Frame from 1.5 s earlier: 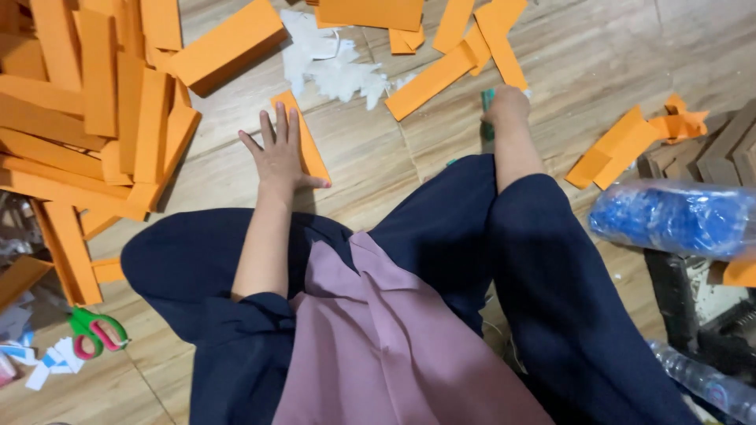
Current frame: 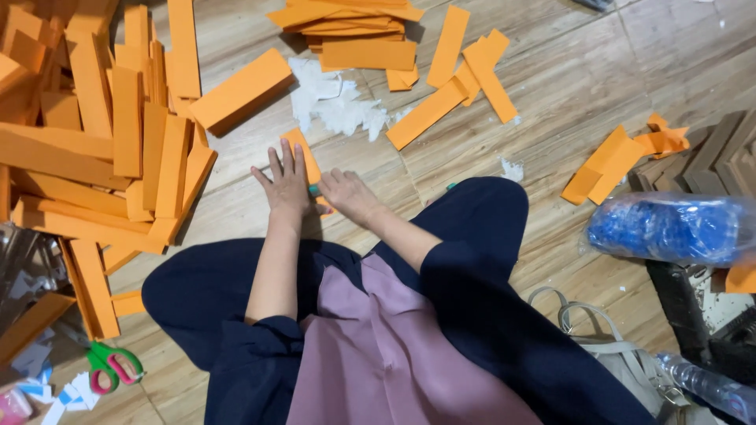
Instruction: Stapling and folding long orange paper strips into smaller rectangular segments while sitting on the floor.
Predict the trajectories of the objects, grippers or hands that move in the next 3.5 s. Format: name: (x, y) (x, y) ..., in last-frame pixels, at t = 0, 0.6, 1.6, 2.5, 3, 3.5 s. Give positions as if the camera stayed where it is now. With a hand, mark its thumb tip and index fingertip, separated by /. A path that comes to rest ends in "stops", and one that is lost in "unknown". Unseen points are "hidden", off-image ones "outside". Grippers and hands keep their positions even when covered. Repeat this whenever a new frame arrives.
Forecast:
small green tool: (315, 190) (299, 131) (337, 199) (344, 211) (336, 205) (330, 197)
left hand: (312, 210)/(297, 145) (332, 210)/(293, 145) stops
right hand: (324, 192)/(325, 187) (311, 129)/(310, 130) (351, 198)/(345, 197) (357, 212)/(350, 207) (348, 211)/(344, 204) (337, 198)/(335, 194)

